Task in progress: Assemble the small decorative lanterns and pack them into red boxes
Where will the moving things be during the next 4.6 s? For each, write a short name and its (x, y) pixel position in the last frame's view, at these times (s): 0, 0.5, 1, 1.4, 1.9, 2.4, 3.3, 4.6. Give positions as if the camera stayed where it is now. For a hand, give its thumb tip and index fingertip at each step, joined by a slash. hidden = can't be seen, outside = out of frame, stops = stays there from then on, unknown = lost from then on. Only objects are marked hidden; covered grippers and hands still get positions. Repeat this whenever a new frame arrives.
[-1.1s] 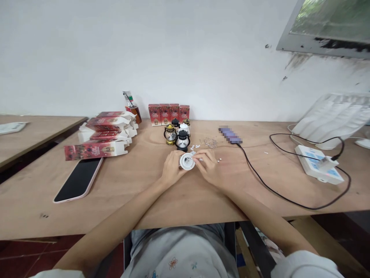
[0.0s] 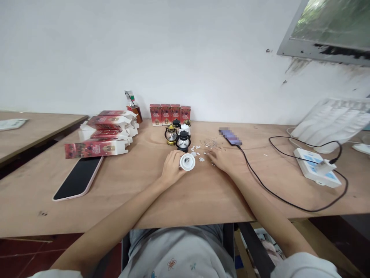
small white lantern: (187, 161) (186, 162) (187, 163) (186, 160) (181, 156) (183, 157) (187, 163) (187, 163)
left hand: (190, 165)/(186, 157) (190, 165)/(187, 157) (191, 166)/(188, 158) (190, 165)/(186, 156) (185, 160)/(180, 152) (186, 161)/(181, 153) (190, 165)/(187, 157) (190, 166)/(187, 158)
right hand: (209, 154)/(207, 153) (207, 150)/(206, 151) (195, 162)/(193, 162) (191, 168)/(187, 163) (201, 156)/(200, 152) (200, 159)/(199, 159) (194, 169)/(189, 169) (193, 170)/(187, 169)

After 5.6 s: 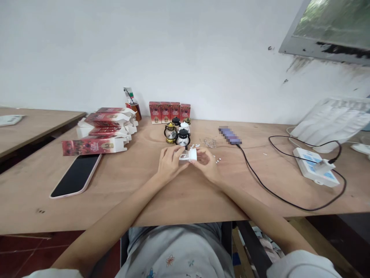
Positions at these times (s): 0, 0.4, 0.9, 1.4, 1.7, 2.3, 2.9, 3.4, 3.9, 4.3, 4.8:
small white lantern: (188, 155) (210, 136) (210, 136) (185, 156) (187, 159) (184, 152) (184, 151) (184, 151) (183, 151) (184, 152) (184, 155)
left hand: (188, 161)/(185, 149) (174, 150)/(170, 142) (174, 151)/(174, 147) (189, 162)/(181, 146) (188, 166)/(184, 154) (183, 156)/(178, 147) (182, 156)/(178, 147) (183, 156)/(178, 147) (183, 156)/(178, 146) (183, 156)/(178, 147) (182, 161)/(183, 145)
right hand: (191, 162)/(196, 154) (219, 142)/(219, 140) (219, 143)/(218, 139) (195, 161)/(201, 154) (199, 156)/(202, 152) (204, 157)/(199, 153) (205, 159)/(200, 158) (206, 161)/(199, 160) (205, 160)/(199, 159) (204, 158)/(200, 158) (200, 156)/(203, 159)

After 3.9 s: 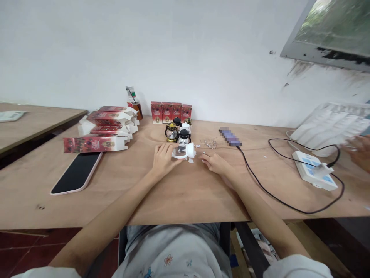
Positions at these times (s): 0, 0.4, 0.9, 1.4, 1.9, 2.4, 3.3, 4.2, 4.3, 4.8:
small white lantern: (184, 151) (185, 152) (184, 155) (186, 158) (187, 158) (187, 158) (187, 159) (186, 155) stops
left hand: (184, 156)/(178, 146) (184, 156)/(179, 147) (182, 161)/(184, 145) (184, 163)/(185, 148) (184, 163)/(185, 149) (185, 164)/(186, 150) (186, 165)/(187, 151) (185, 160)/(181, 146) (186, 161)/(181, 147) (187, 163)/(185, 148)
right hand: (205, 161)/(199, 159) (204, 159)/(200, 159) (200, 156)/(203, 160) (199, 160)/(198, 161) (201, 160)/(195, 158) (202, 160)/(195, 160) (201, 159)/(197, 160) (193, 165)/(195, 155) (193, 162)/(194, 156) (197, 157)/(195, 157)

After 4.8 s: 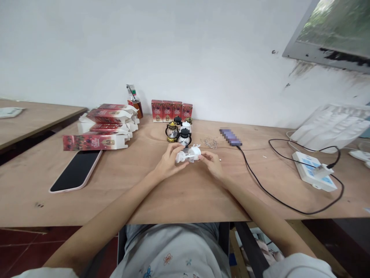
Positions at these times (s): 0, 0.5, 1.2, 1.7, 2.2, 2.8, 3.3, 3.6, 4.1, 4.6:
left hand: (187, 162)/(186, 147) (187, 158)/(178, 140) (190, 169)/(190, 147) (192, 171)/(191, 154) stops
right hand: (197, 156)/(196, 156) (198, 156)/(194, 157) (216, 152)/(214, 152) (222, 145)/(218, 142) (227, 143)/(225, 142) (219, 148)/(219, 148) (222, 149)/(219, 146) (219, 150)/(218, 150) (224, 146)/(222, 148) (225, 142)/(225, 143)

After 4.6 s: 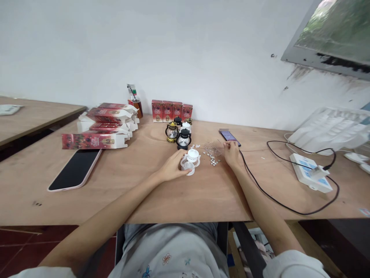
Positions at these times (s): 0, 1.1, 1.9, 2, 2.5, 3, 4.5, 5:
small white lantern: (191, 161) (187, 156) (182, 155) (181, 154) (183, 156) (188, 162) stops
thin metal hanging ring: (224, 144) (208, 144) (202, 150) (202, 150) (204, 149) (203, 154) stops
left hand: (192, 170)/(191, 156) (187, 156)/(186, 153) (181, 154)/(186, 148) (181, 154)/(183, 146) (183, 154)/(184, 148) (188, 163)/(189, 155) (190, 167)/(190, 157) (190, 168)/(190, 158)
right hand: (225, 143)/(224, 144) (204, 152)/(204, 155) (200, 153)/(200, 155) (201, 153)/(201, 155) (208, 148)/(204, 148) (204, 152)/(200, 156) (203, 154)/(202, 155) (203, 153)/(203, 158)

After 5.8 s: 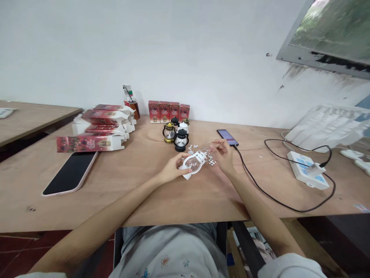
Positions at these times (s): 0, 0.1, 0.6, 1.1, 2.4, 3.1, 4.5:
small white lantern: (194, 164) (193, 163) (192, 158) (203, 153) (203, 153) (205, 150) (205, 150)
red cardboard box with white flaps: (90, 144) (90, 144) (90, 144) (90, 144) (80, 121) (176, 147) (174, 155)
left hand: (193, 172)/(192, 158) (192, 172)/(192, 157) (191, 170)/(186, 154) (174, 152)/(176, 148) (120, 130)/(97, 116) (178, 157)/(187, 150) (183, 167)/(188, 166)
right hand: (212, 146)/(213, 143) (208, 154)/(206, 146) (193, 163)/(196, 144) (197, 155)/(207, 143) (197, 166)/(195, 157) (192, 167)/(188, 154) (199, 167)/(192, 160)

